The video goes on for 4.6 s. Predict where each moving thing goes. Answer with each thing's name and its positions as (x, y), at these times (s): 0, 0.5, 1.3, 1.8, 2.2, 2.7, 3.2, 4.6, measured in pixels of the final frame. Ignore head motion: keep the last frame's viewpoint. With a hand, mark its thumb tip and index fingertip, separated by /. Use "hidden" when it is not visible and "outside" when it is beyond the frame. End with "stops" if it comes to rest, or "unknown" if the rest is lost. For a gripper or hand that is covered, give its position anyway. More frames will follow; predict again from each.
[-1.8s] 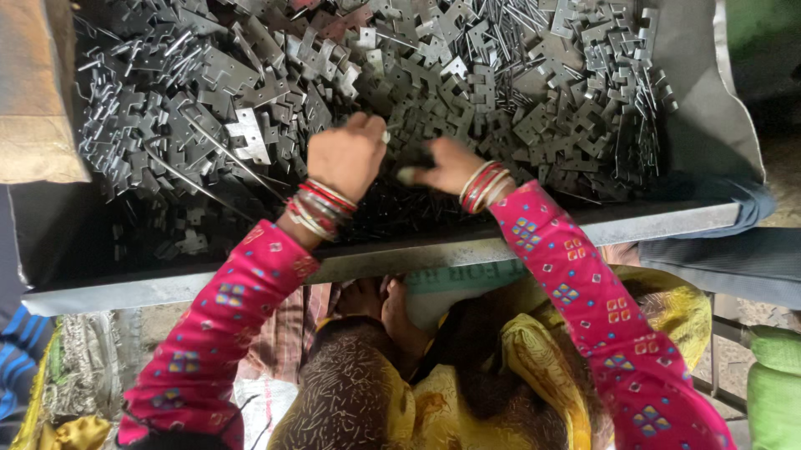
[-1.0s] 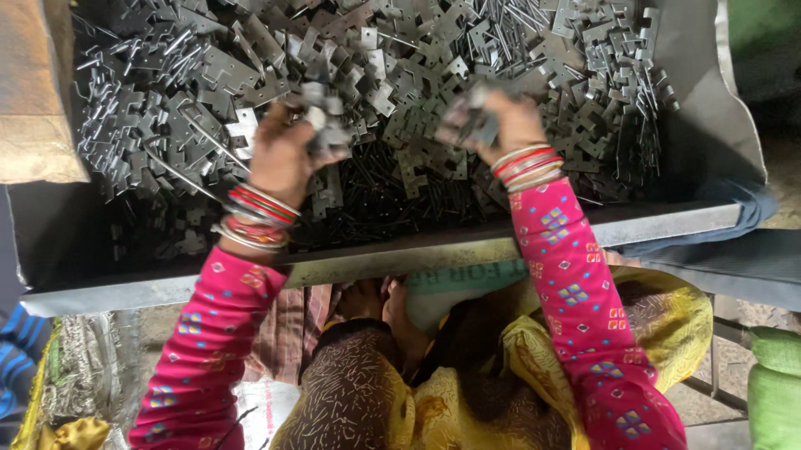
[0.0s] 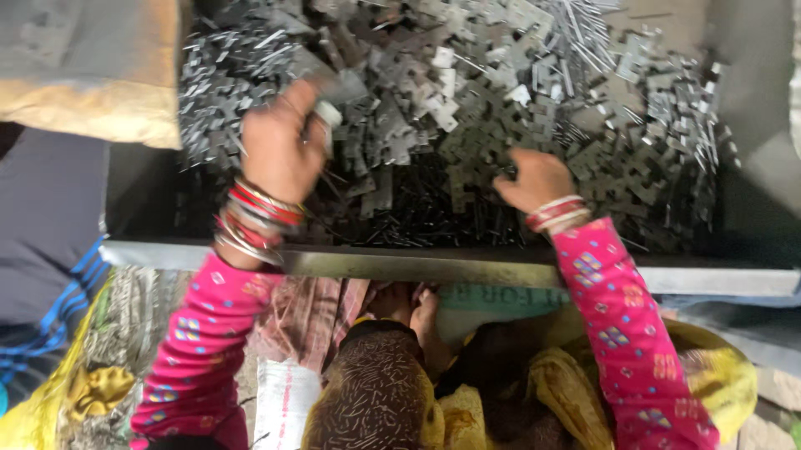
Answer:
notched steel hinge leaf: hidden hidden (576, 153) (448, 141) (441, 131) (457, 138) (441, 151) hidden
notched steel hinge leaf: hidden hidden hidden hidden hidden (552, 167) (453, 153) hidden
left hand: (315, 121)/(322, 96) (7, 27)/outside (455, 196)/(456, 192) (439, 134)/(432, 143) (434, 121)/(435, 131) (450, 139)/(456, 129) (429, 161)/(437, 145) (438, 125)/(453, 102)
right hand: (498, 181)/(512, 161) (536, 167)/(546, 146) (584, 145)/(574, 130) (472, 219)/(487, 202) (500, 181)/(510, 170) (567, 143)/(559, 141) (500, 147)/(521, 129) (597, 127)/(586, 128)

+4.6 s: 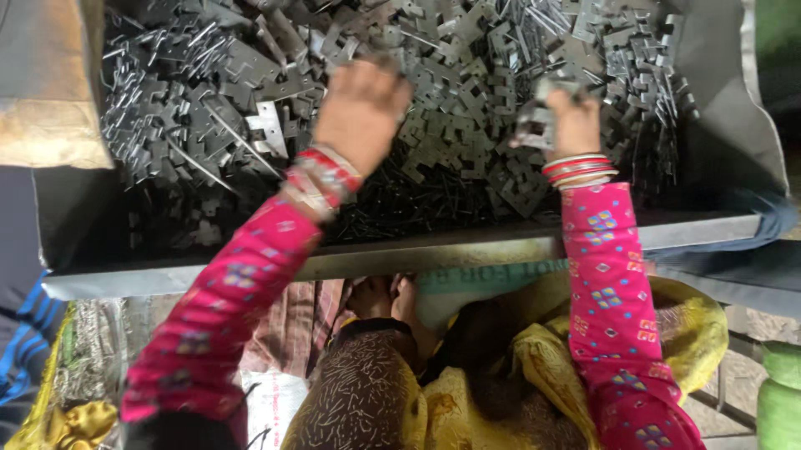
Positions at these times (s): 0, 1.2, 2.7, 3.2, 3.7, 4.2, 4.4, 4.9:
notched steel hinge leaf: (538, 121) (363, 125) hidden hidden hidden hidden hidden hidden
notched steel hinge leaf: hidden hidden hidden (542, 99) (438, 58) (340, 94) (349, 111) (217, 57)
notched steel hinge leaf: hidden hidden hidden hidden hidden hidden (467, 119) (226, 34)
left hand: (385, 110)/(396, 84) (352, 107)/(366, 110) (77, 37)/(57, 20) (439, 86)/(445, 64) (421, 68)/(416, 59) (329, 85)/(333, 84) (345, 106)/(348, 101) (208, 92)/(194, 53)
right hand: (548, 92)/(538, 94) (538, 82)/(530, 91) (421, 167)/(400, 147) (554, 83)/(550, 69) (426, 157)/(432, 142) (418, 134)/(416, 120) (469, 95)/(460, 96) (416, 169)/(421, 140)

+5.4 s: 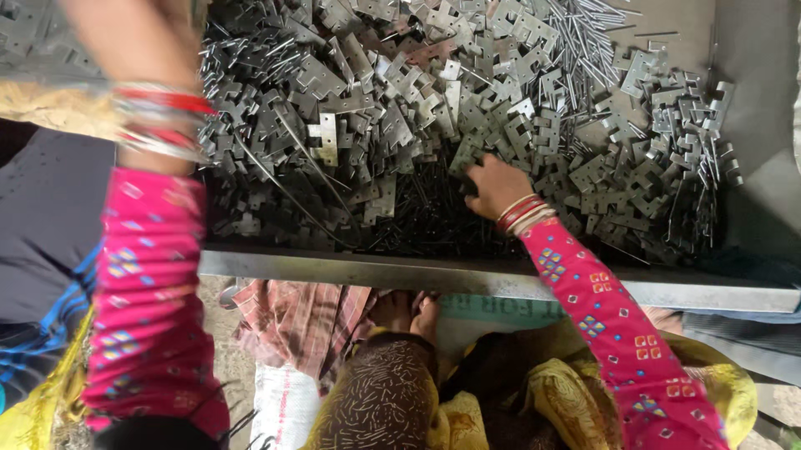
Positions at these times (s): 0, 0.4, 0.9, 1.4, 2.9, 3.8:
notched steel hinge leaf: hidden (586, 149) (523, 113) (473, 84) hidden hidden
right hand: (469, 201)/(473, 175) (611, 136)/(592, 130) (468, 215)/(473, 202) (477, 183)/(482, 163) (468, 194)/(476, 175) (518, 172)/(517, 161)

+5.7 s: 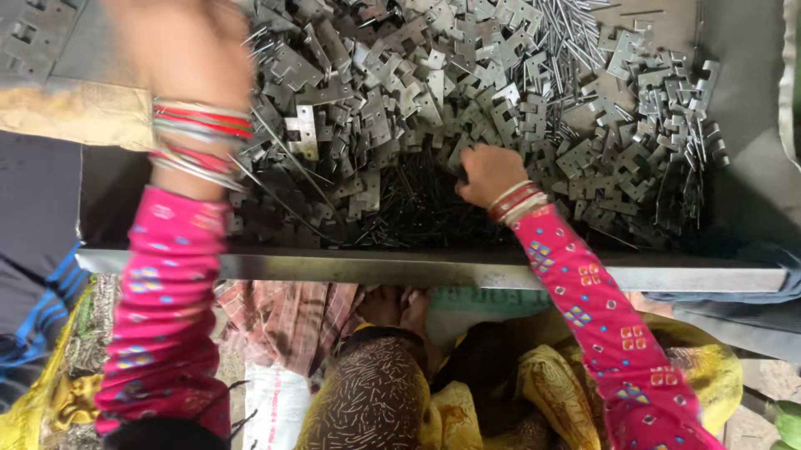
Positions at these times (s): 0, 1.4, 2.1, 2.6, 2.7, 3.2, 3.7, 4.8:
notched steel hinge leaf: hidden (454, 158) (330, 52) hidden hidden hidden hidden hidden
notched steel hinge leaf: hidden hidden hidden hidden hidden (529, 115) (443, 143) (232, 48)
left hand: (267, 31)/(246, 29) (451, 141)/(457, 129) (303, 107)/(305, 76) (186, 36)/(184, 4) (299, 78)/(306, 57) (438, 149)/(442, 131) (428, 140)/(429, 129) (219, 98)/(213, 67)
right hand: (461, 184)/(470, 165) (486, 167)/(489, 152) (462, 157)/(473, 138) (459, 189)/(466, 155) (464, 198)/(471, 157) (534, 114)/(516, 110) (468, 200)/(473, 191) (495, 188)/(506, 157)

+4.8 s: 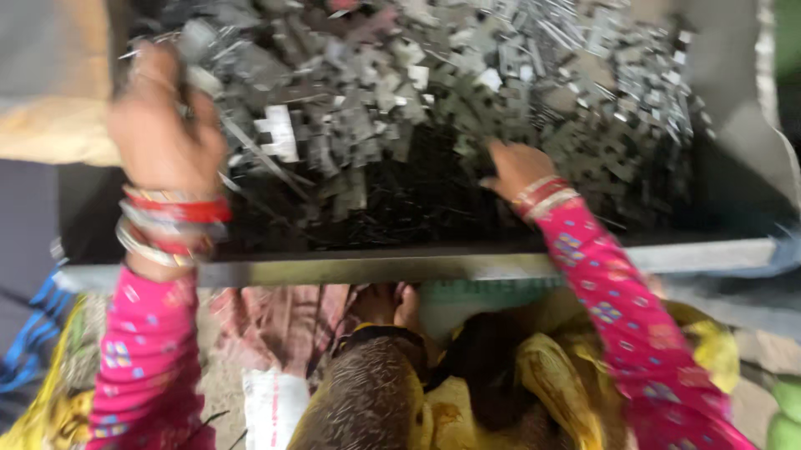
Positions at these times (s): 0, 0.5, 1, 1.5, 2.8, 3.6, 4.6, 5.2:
notched steel hinge leaf: hidden hidden (550, 137) (304, 96) hidden hidden hidden hidden
notched steel hinge leaf: hidden hidden hidden hidden hidden (358, 103) (375, 137) hidden
left hand: (189, 106)/(179, 73) (118, 83)/(104, 63) (364, 121)/(346, 100) (283, 110)/(288, 90) (45, 86)/outside (337, 107)/(333, 93) (371, 149)/(374, 128) (72, 63)/(69, 51)
right hand: (483, 182)/(493, 150) (489, 152)/(491, 136) (545, 120)/(536, 111) (397, 177)/(408, 159) (475, 167)/(492, 150) (426, 177)/(430, 159) (447, 171)/(457, 147) (504, 140)/(502, 132)

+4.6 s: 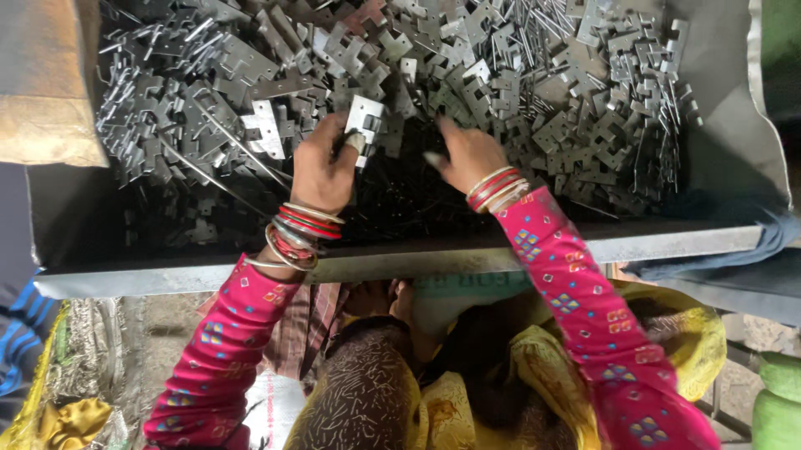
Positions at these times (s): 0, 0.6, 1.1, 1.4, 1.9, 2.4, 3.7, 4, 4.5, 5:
notched steel hinge leaf: hidden hidden (552, 97) (503, 113) (338, 113) (318, 108) hidden hidden hidden hidden
notched steel hinge leaf: hidden hidden hidden hidden hidden hidden hidden hidden (576, 42) (330, 113)
left hand: (359, 142)/(360, 120) (41, 58)/(37, 45) (253, 86)/(243, 68) (343, 104)/(335, 92) (327, 110)/(320, 106) (313, 104)/(315, 93) (144, 86)/(130, 52) (96, 45)/(59, 7) (356, 127)/(363, 97) (317, 92)/(339, 84)
right hand: (436, 163)/(445, 138) (492, 129)/(490, 121) (575, 71)/(560, 63) (510, 100)/(492, 91) (455, 172)/(465, 162) (452, 176)/(469, 162) (440, 104)/(468, 92) (468, 96)/(483, 90) (587, 51)/(585, 24) (448, 137)/(460, 127)

